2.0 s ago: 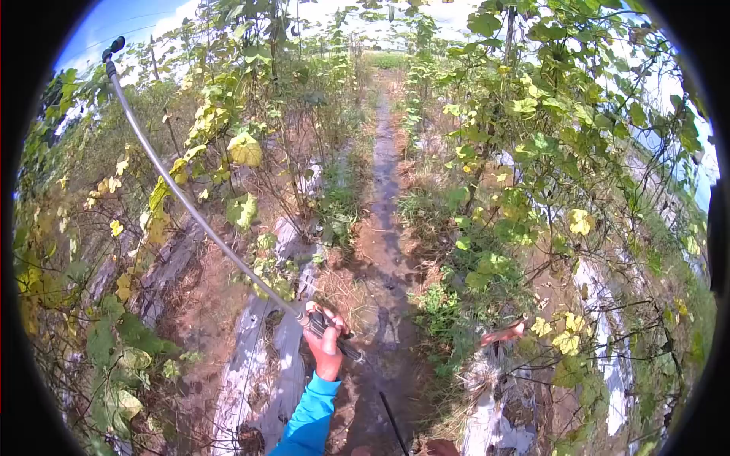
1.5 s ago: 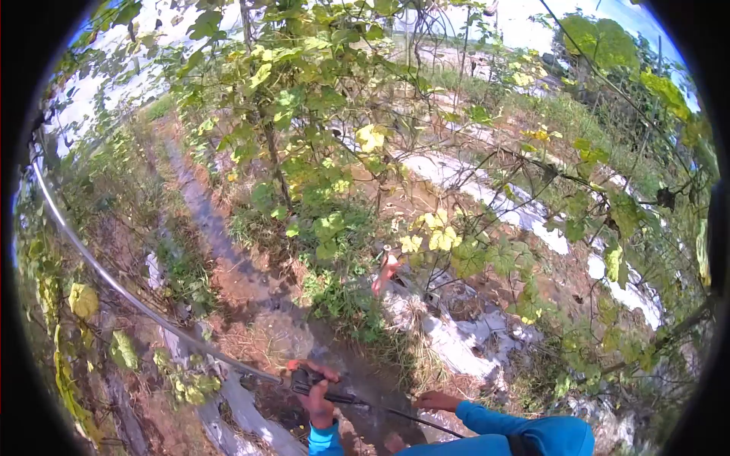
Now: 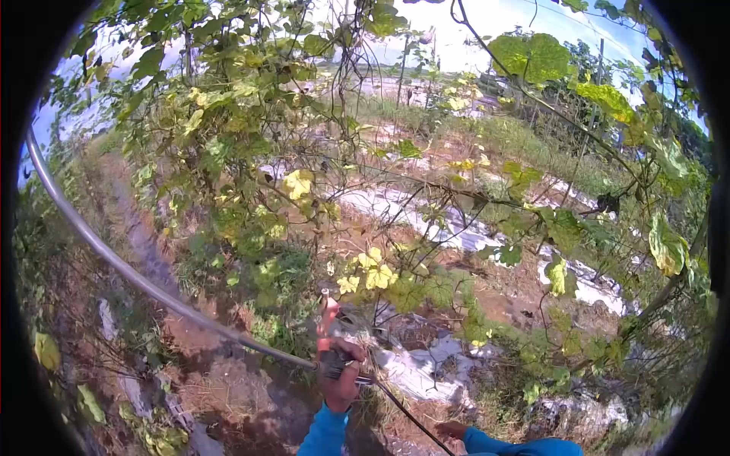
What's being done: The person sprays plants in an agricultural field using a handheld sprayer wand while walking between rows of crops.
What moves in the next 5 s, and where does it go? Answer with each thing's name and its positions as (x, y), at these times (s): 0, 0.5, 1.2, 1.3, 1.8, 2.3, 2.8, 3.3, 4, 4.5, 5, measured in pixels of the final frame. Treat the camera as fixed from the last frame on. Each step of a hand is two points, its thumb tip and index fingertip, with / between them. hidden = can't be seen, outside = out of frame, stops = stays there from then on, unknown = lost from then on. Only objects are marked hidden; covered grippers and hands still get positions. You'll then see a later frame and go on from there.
metal sprayer wand with black handle: (171, 302) (113, 323) (125, 246) (127, 230) (105, 212) (85, 204) (67, 215) (69, 213) (66, 212) (80, 213) (98, 188)
left hand: (356, 362)/(343, 349) (201, 347)/(197, 332) (152, 276)/(158, 258) (152, 254)/(155, 243) (130, 237)/(135, 224) (111, 219)/(115, 216) (93, 246)/(91, 248) (78, 251)/(72, 254) (83, 236)/(77, 237) (101, 229)/(99, 230) (114, 199)/(113, 198)
right hand: (434, 426)/(435, 433) (404, 425)/(410, 432) (348, 397)/(353, 406) (336, 390)/(340, 398) (314, 357)/(318, 367) (276, 348)/(274, 350) (220, 319)/(221, 323) (191, 305)/(196, 312) (169, 280)/(172, 286) (162, 256)/(165, 261) (157, 231)/(162, 237)

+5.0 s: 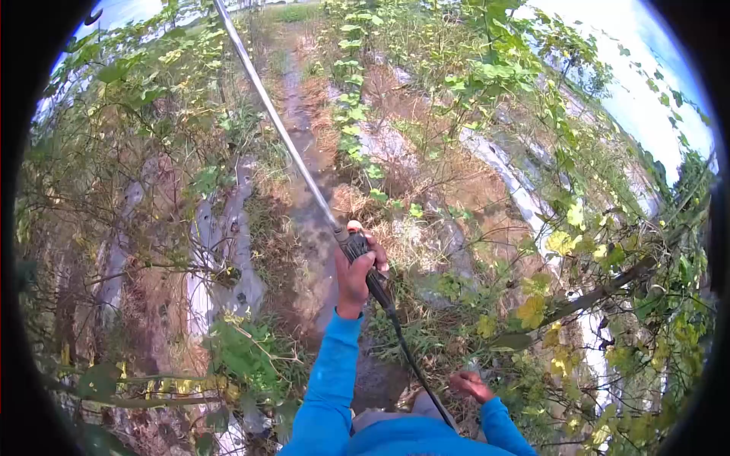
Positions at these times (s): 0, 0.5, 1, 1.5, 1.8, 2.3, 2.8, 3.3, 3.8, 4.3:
metal sprayer wand with black handle: (287, 139) (327, 110) (402, 97) (341, 110) (301, 120) (295, 55) (238, 61) (210, 59) (195, 61) (195, 68)
left hand: (373, 255)/(362, 234) (378, 208)/(380, 199) (435, 195)/(442, 189) (374, 197)/(372, 188) (333, 194)/(329, 188) (297, 105)/(281, 101) (250, 95)/(238, 96) (225, 85)/(216, 86) (212, 85)/(205, 87) (218, 86)/(210, 87)
right hand: (456, 380)/(451, 380) (421, 364)/(418, 366) (447, 353)/(440, 356) (417, 327)/(413, 334) (385, 283)/(383, 290) (362, 204)/(360, 208) (323, 160)/(322, 164) (292, 128)/(291, 130) (286, 127)/(284, 128) (286, 115)/(284, 117)

